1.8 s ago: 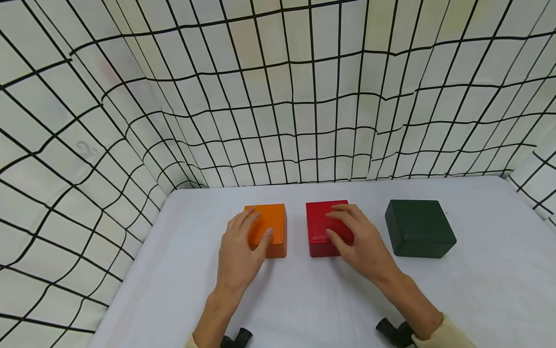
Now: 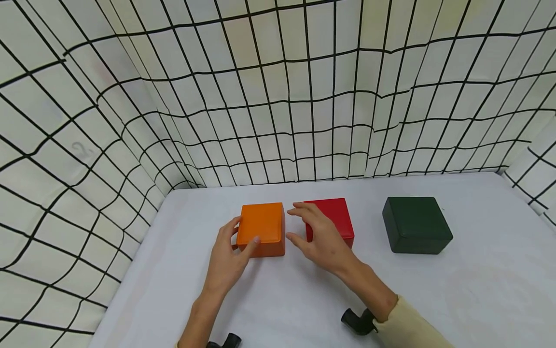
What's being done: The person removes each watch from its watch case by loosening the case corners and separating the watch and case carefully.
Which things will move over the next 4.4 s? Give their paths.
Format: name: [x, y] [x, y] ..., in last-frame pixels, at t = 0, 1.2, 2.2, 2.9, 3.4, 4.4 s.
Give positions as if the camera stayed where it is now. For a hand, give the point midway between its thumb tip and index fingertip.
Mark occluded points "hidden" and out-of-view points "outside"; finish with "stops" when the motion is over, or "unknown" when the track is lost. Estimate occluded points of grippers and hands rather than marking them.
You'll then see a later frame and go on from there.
right hand: [277, 224] [261, 228] [256, 229] [255, 228] [255, 227] [255, 220]

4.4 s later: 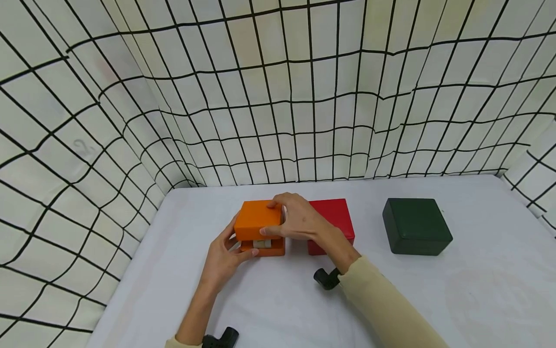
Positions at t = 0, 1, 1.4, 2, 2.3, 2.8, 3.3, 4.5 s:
right hand: [256, 219] [253, 208] [253, 205] [253, 203] [253, 204] [250, 212] [251, 212] [250, 198]

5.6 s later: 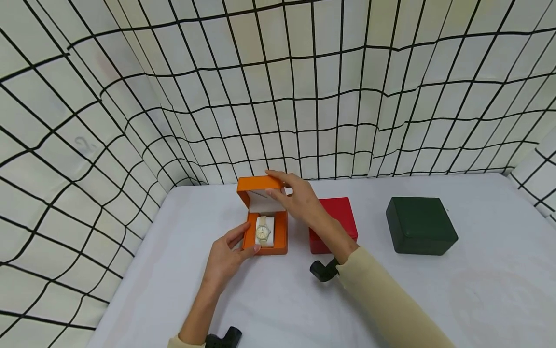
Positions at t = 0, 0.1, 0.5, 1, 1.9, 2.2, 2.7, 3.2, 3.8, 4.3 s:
right hand: [256, 182] [258, 183] [262, 191] [262, 209] [252, 226] [251, 228] [249, 230] [249, 231] [248, 224] [247, 221]

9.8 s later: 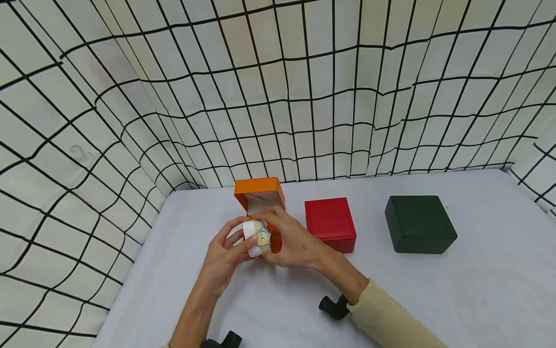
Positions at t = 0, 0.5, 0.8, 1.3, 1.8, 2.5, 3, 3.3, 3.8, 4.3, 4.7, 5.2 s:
cream wristwatch: [262, 239] [263, 238] [264, 238] [264, 238] [263, 237] [263, 236] [263, 234] [261, 234] [262, 234] [264, 237] [265, 241] [262, 253]
white watch cushion: [255, 238] [254, 238] [253, 238] [253, 238] [252, 236] [252, 234] [251, 233] [248, 231] [247, 230] [249, 231] [247, 231] [244, 229]
left hand: [242, 228] [243, 228] [243, 228] [242, 229] [241, 227] [242, 227] [241, 226] [238, 224] [238, 223] [239, 224] [235, 222] [229, 220]
right hand: [247, 237] [248, 237] [248, 237] [247, 237] [247, 229] [250, 224] [251, 223] [250, 223] [250, 229] [250, 229] [253, 229] [251, 242]

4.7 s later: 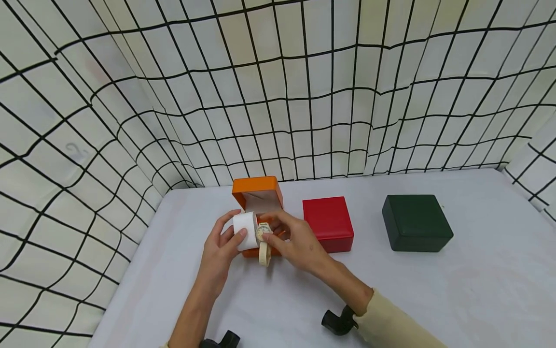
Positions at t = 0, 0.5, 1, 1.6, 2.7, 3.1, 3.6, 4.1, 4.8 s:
cream wristwatch: [263, 240] [260, 252] [258, 267] [256, 279] [257, 284] stops
white watch cushion: [245, 230] [242, 228] [241, 225] [244, 227] [249, 227] [250, 227] [250, 227] [254, 226] [256, 221]
right hand: [251, 228] [249, 241] [247, 254] [243, 265] [247, 274] [248, 272] [249, 259] [250, 237] [252, 229]

